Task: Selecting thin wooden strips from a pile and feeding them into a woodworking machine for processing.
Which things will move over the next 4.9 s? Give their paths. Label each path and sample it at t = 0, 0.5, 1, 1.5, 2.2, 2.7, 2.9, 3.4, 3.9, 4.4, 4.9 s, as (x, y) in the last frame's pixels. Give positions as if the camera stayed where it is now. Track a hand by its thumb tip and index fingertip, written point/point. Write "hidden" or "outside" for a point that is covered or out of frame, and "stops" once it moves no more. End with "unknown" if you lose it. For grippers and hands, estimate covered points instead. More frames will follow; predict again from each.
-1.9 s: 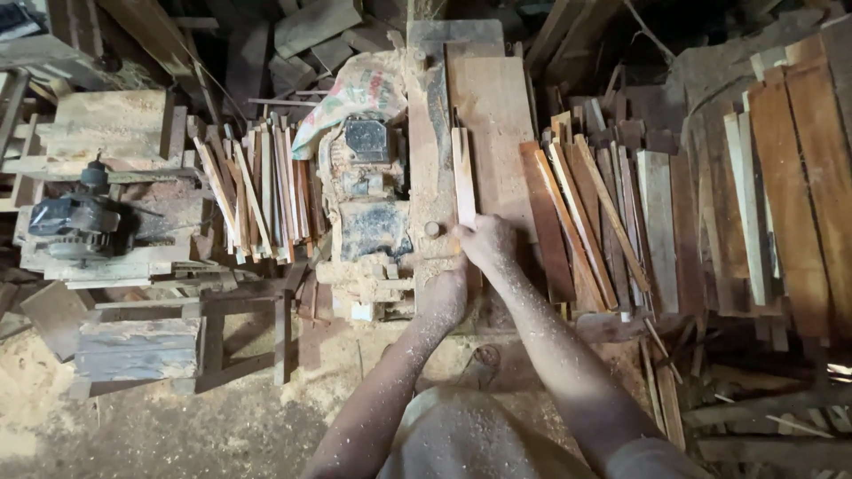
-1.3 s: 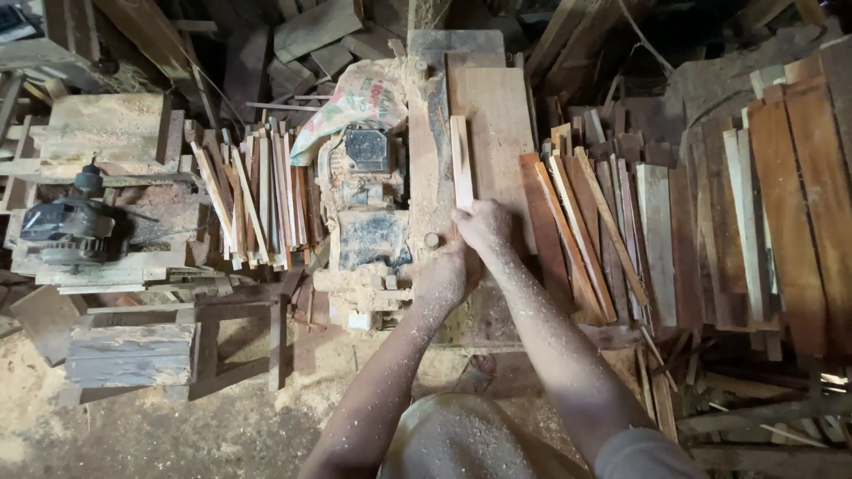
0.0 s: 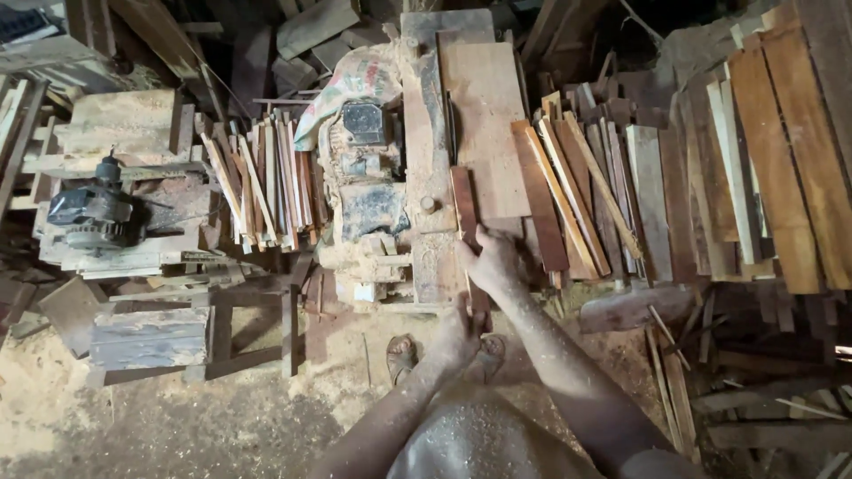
reddish wooden strip with pale face, sawn lengthwise: (467, 237) (461, 218) (459, 193) (456, 165) (455, 146) (468, 239) (479, 259) (502, 235) (524, 199) (339, 199) (261, 167)
pair of thin orange and pale strips: (568, 197) (568, 197) (568, 197) (568, 197) (568, 197) (568, 197) (568, 197) (568, 197) (553, 174) (361, 192) (275, 163)
left hand: (482, 310)/(476, 304) (488, 321)/(468, 308) (468, 297)/(462, 246) (463, 262)/(464, 215) (472, 237)/(459, 189) (487, 314)/(470, 302) (480, 319)/(476, 316) (515, 301)/(503, 296) (526, 276)/(513, 276) (367, 270)/(357, 274) (277, 213)/(269, 216)
right hand: (453, 244)/(477, 226) (449, 225)/(470, 221) (448, 202)/(466, 203) (450, 193)/(463, 200) (457, 178)/(464, 175) (458, 280)/(482, 274) (495, 269)/(492, 272) (539, 247)/(550, 236) (543, 242)/(551, 245) (370, 258)/(373, 255) (282, 211)/(293, 214)

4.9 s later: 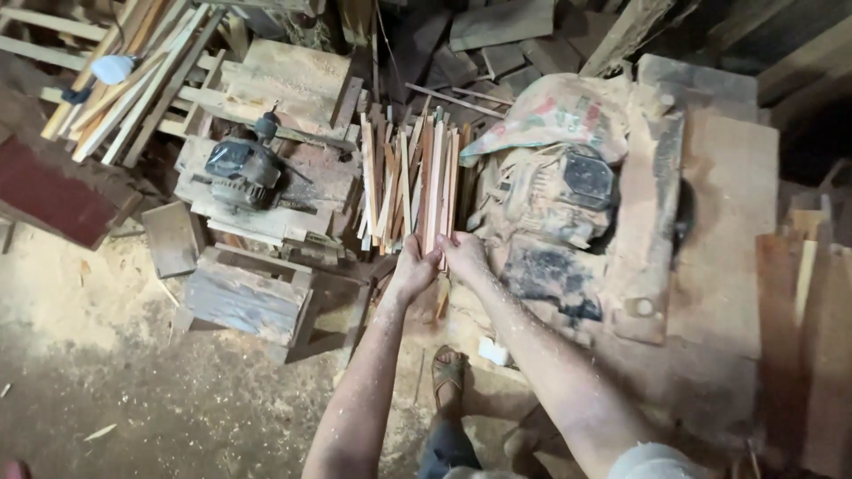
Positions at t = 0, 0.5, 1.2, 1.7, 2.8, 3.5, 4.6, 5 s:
flat red-brown slat with pale underside: (777, 339) (777, 339) (777, 339) (751, 318) (701, 387) (796, 414) (649, 354) (689, 377)
thin grey-white wooden stick: hidden hidden hidden hidden (665, 363) outside outside outside
left hand: (443, 247)/(429, 244) (434, 253)/(418, 227) (715, 396)/(715, 347) (745, 391)/(719, 376) (700, 450)/(673, 438) (767, 470)/(745, 453) (638, 459)/(625, 441) outside/(671, 463)
right hand: (435, 236)/(440, 241) (430, 243)/(434, 227) (706, 345)/(726, 323) (752, 375)/(765, 370) (705, 377)/(702, 365) outside (651, 348)/(655, 339) (703, 366)/(701, 356)

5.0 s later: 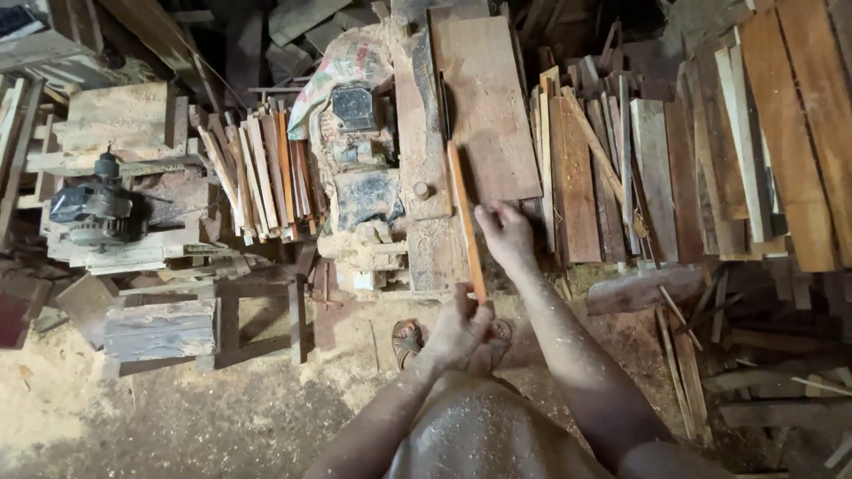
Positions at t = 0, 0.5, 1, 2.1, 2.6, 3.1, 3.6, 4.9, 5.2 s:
flat red-brown slat with pale underside: (467, 222) (472, 228) (448, 202) (463, 208) (457, 169) (453, 129) (469, 232) (463, 212) (462, 198)
left hand: (495, 310)/(484, 296) (496, 311)/(475, 303) (412, 230)/(372, 194) (473, 309)/(465, 262) (475, 267)/(461, 225) (462, 220)/(462, 180) (478, 291)/(472, 295) (490, 308)/(461, 254) (475, 302)/(464, 246)
right hand: (476, 210)/(488, 206) (461, 237)/(477, 254) (460, 214)/(464, 199) (465, 198)/(467, 190) (465, 204)/(467, 197) (461, 167)/(464, 163) (491, 256)/(481, 237) (461, 197)/(470, 192) (460, 187)/(468, 182)

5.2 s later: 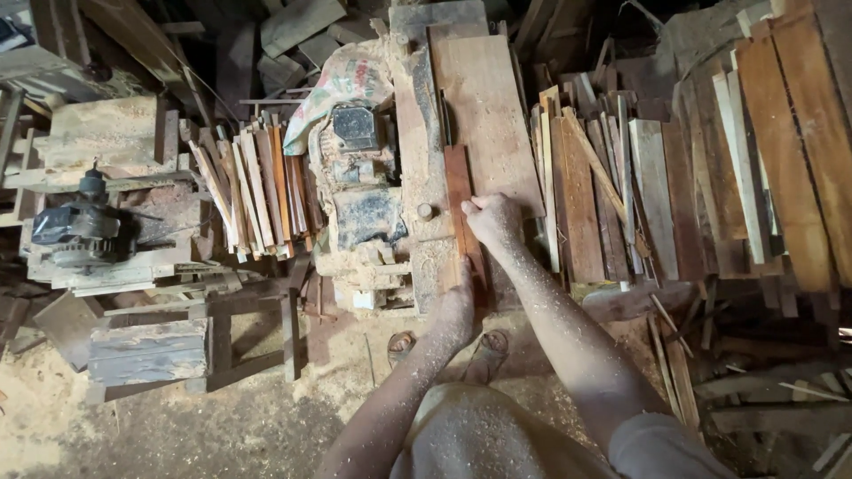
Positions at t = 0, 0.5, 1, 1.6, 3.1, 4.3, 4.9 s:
flat red-brown slat with pale underside: (463, 217) (458, 180) (455, 160) (474, 241) (461, 234) (459, 220) (455, 186)
left hand: (477, 323)/(465, 265) (470, 282)/(462, 230) (474, 258)/(460, 207) (477, 306)/(467, 299) (493, 349)/(473, 302) (470, 334)/(465, 272) (476, 294)/(461, 237)
right hand: (460, 205)/(468, 201) (463, 211)/(472, 205) (461, 189)/(469, 184) (481, 266)/(494, 259) (453, 219)/(467, 213) (453, 205)/(459, 197) (458, 223)/(465, 216)

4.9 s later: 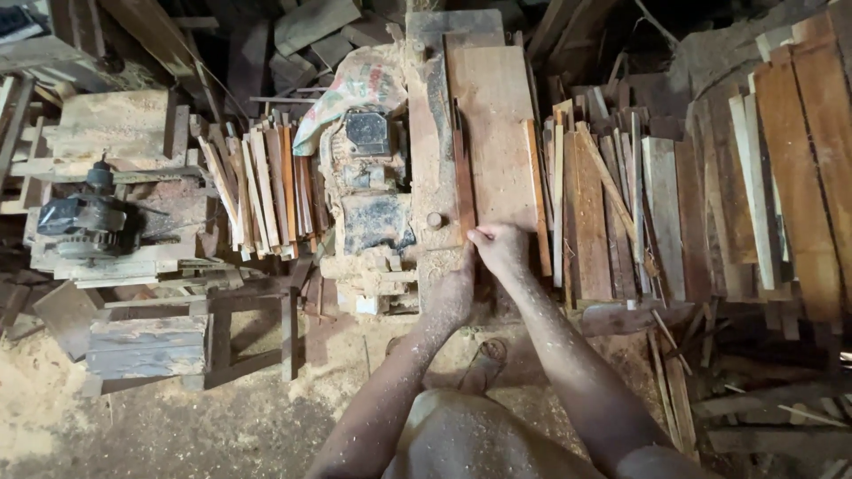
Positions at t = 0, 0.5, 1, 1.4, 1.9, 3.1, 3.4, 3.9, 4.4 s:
flat red-brown slat with pale underside: (466, 197) (463, 164) (481, 286) (495, 232) (470, 246) (461, 180) (459, 163) (472, 252) (503, 217)
left hand: (482, 307)/(469, 248) (478, 262)/(468, 208) (484, 334)/(480, 351) (496, 329)/(496, 328) (486, 351)/(474, 307) (473, 281)/(469, 237) (464, 257)/(470, 216) (488, 325)/(473, 318) (521, 285)/(507, 286)
right hand: (467, 234)/(474, 227) (462, 200)/(468, 198) (497, 300)/(485, 272) (488, 234)/(487, 221) (464, 243)/(468, 235) (463, 220)/(466, 217) (465, 203)/(466, 199) (482, 293)/(487, 288) (524, 248)/(540, 258)

